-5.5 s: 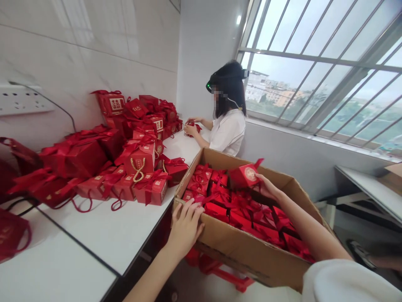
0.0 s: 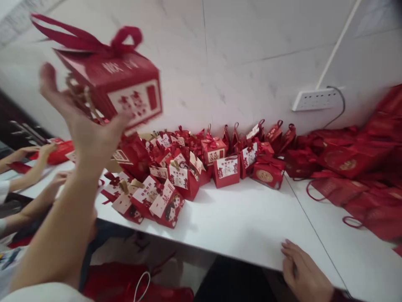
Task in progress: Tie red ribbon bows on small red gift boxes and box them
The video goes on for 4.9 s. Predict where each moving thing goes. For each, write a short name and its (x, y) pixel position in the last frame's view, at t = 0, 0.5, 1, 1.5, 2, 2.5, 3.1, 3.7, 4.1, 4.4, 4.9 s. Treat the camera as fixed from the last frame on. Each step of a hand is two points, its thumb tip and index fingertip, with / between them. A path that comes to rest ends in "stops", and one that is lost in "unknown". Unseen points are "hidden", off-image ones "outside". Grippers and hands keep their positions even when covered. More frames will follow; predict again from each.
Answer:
red gift box with gold rope handle and red ribbon: hidden (235, 218) (236, 222) (236, 222) (236, 222) (241, 233) (240, 245) (238, 251) (233, 235) (233, 230) (236, 229)
right hand: (290, 253)/(281, 247) (290, 251)/(280, 245) (267, 231)/(261, 214) (275, 228)/(267, 225) (263, 222)/(268, 237) (288, 220)/(293, 233) (301, 166)/(299, 176) (274, 171)/(280, 165) (332, 183)/(351, 178) (298, 196)/(292, 199) (237, 217)/(235, 219)

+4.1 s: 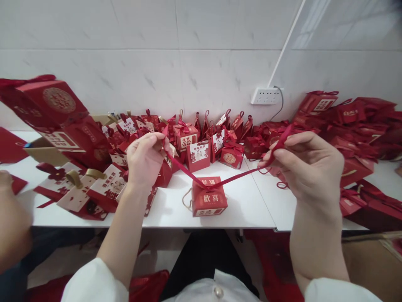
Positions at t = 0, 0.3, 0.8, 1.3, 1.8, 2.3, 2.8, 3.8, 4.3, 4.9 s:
left hand: (156, 133)/(161, 139) (177, 162)/(177, 173) (202, 197)/(203, 198) (204, 194)/(205, 194) (206, 192)/(207, 193) (205, 192)/(206, 192) (206, 191)/(208, 192) (204, 184)/(208, 185) (190, 166)/(194, 165) (190, 143)/(195, 158)
right hand: (275, 152)/(285, 146) (254, 167)/(249, 170) (209, 195)/(207, 197) (211, 194)/(212, 195) (214, 193)/(213, 195) (212, 191)/(212, 194) (215, 189)/(216, 194) (216, 193)/(214, 192) (216, 193)/(218, 195) (216, 175)/(214, 179)

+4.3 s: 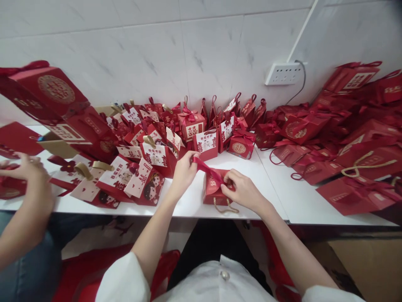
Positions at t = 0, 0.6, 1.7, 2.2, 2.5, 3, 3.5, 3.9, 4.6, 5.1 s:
red gift box with gold rope handle and red ribbon: (218, 188) (215, 189) (212, 194) (207, 195) (217, 194) (214, 191) (213, 189) (213, 186) (215, 161) (216, 161)
left hand: (196, 157)/(201, 156) (196, 132)/(201, 148) (241, 172)/(245, 176) unknown
right hand: (224, 185)/(226, 187) (225, 166)/(223, 171) (283, 143)/(265, 152) (206, 226)/(194, 190) (214, 223)/(205, 185) (207, 230)/(192, 203) (244, 157)/(245, 155) (247, 116)/(238, 132) (226, 122)/(230, 123) (219, 118)/(221, 123)

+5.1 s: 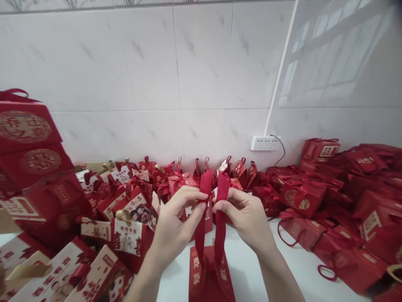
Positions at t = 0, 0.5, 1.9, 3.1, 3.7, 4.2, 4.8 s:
red gift box with gold rope handle and red ribbon: (210, 277) (210, 284) (204, 286) (212, 283) stops
left hand: (202, 205)/(209, 200) (217, 217)/(217, 214) (207, 220)/(209, 219) (156, 255)/(154, 260) (153, 278)/(147, 266) (191, 267)/(184, 290) (182, 274)/(171, 289)
right hand: (211, 203)/(215, 208) (208, 218)/(218, 185) (214, 220)/(210, 208) (288, 245)/(299, 242) (284, 269)/(293, 255) (229, 250)/(233, 271) (238, 274)/(245, 276)

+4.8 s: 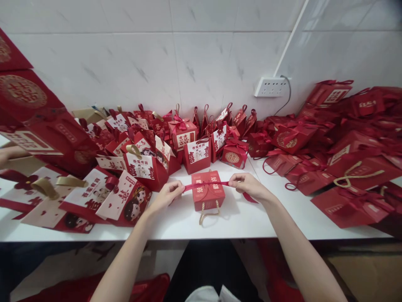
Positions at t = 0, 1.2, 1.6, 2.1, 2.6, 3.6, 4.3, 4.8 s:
left hand: (186, 186)/(178, 195) (189, 184)/(190, 182) (188, 192)/(193, 181) (193, 181)/(194, 182) (207, 170)/(201, 178) (203, 182)/(205, 183) (206, 179)/(205, 191) (205, 180)/(202, 193)
right hand: (226, 184)/(231, 186) (207, 179)/(203, 179) (206, 177)/(205, 174) (205, 176)/(202, 176) (207, 179)/(204, 181) (206, 177)/(206, 178) (211, 179)/(209, 181) (211, 187)/(210, 188)

